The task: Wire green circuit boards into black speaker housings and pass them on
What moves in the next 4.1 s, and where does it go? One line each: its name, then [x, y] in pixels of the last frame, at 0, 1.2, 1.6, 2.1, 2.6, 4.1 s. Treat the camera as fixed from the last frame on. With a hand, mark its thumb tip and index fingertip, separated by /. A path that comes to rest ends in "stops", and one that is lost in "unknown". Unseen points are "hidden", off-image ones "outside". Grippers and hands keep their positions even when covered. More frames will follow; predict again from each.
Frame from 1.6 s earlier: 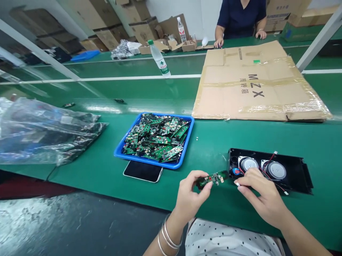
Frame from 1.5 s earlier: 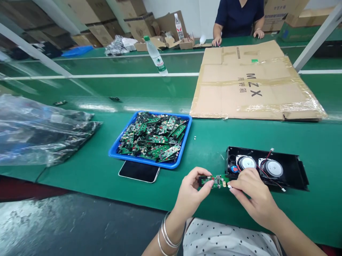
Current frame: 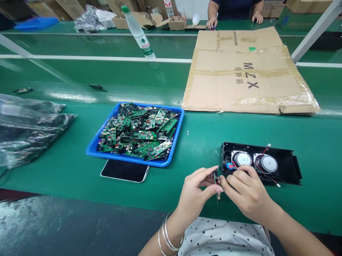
green circuit board: [216, 184] [246, 178] [245, 169] [248, 167] [248, 168] [245, 162]
left hand: [224, 188]/[221, 169] [246, 185]/[245, 171] [244, 178]/[242, 165] [247, 175]/[248, 164] [251, 173]/[253, 164] [246, 168]/[244, 160]
right hand: [228, 186]/[220, 183] [280, 171]/[275, 171] [268, 162]/[264, 163] [260, 164]/[255, 163] [258, 166]/[251, 167] [271, 161]/[269, 155]

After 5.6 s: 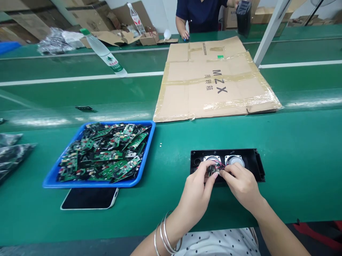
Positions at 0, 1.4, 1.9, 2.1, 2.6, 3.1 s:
green circuit board: [212, 170] [223, 173] [225, 175] [225, 173] [227, 172] [230, 171]
left hand: [215, 174]/[218, 165] [227, 182]/[220, 176] [229, 181]/[227, 167] [226, 178]/[227, 167] [228, 176]/[228, 165] [225, 175]/[229, 169]
right hand: [225, 173]/[221, 175] [223, 188]/[216, 185] [227, 187]/[214, 180] [235, 176]/[229, 170] [240, 176]/[233, 173] [238, 175]/[233, 172]

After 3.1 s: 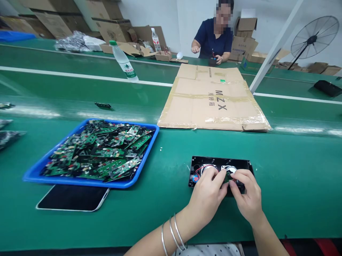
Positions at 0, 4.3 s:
left hand: [223, 181]/[227, 176] [163, 174]/[164, 171]
right hand: [234, 181]/[230, 177] [231, 194]/[231, 181]

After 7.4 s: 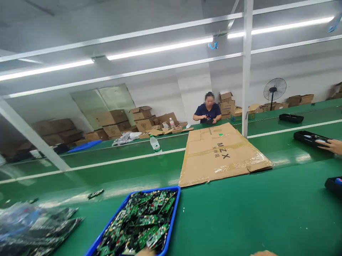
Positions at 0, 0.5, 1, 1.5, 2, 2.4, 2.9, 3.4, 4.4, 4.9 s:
green circuit board: hidden [201, 201] [205, 200] [201, 198] [192, 199] [193, 199] [189, 228] [196, 243] [203, 239] [206, 240]
black speaker housing: [209, 121] [209, 121] [200, 143] [199, 157] [200, 167] [227, 207] [230, 219] [234, 221] stops
right hand: [259, 223]/[251, 208] [217, 167]/[216, 164] [205, 154]/[205, 151] [205, 160]/[207, 161] [210, 166]/[211, 167] [231, 219]/[232, 217] [230, 233]/[230, 214] [212, 237]/[205, 239] [212, 237]/[211, 243] [212, 237]/[211, 243]

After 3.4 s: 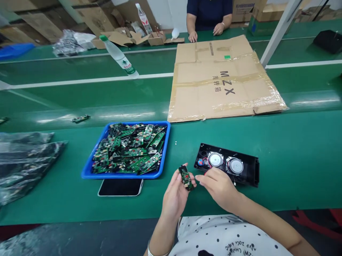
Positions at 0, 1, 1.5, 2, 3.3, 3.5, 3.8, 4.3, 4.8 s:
green circuit board: [186, 178] [194, 184] [196, 183] [196, 189] [208, 179] [209, 173] [210, 167] [213, 165] [214, 164]
left hand: [182, 174]/[186, 165] [201, 193]/[196, 178] [201, 193]/[199, 180] [198, 191]/[203, 182] [212, 181]/[208, 174] [213, 173]/[208, 168] [215, 169]/[212, 162] [217, 168]/[217, 160] [217, 167]/[218, 161]
right hand: [203, 180]/[196, 180] [204, 183]/[202, 187] [204, 182]/[202, 186] [206, 183]/[203, 188] [237, 182]/[231, 183] [232, 176]/[229, 180] [223, 170]/[220, 173] stops

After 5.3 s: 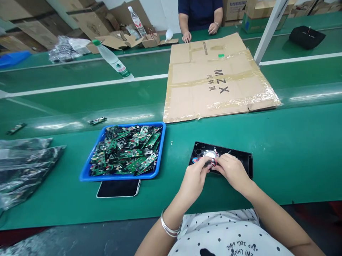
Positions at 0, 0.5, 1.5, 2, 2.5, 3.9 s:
left hand: [209, 166]/[214, 162] [209, 165]/[209, 160] [212, 163]/[209, 159] [213, 164]/[212, 159] [211, 165]/[215, 161] [207, 164]/[206, 155]
right hand: [213, 166]/[214, 163] [214, 166]/[218, 157] [220, 165]/[218, 168] [220, 166]/[221, 171] [219, 165]/[220, 164] [226, 177]/[222, 154]

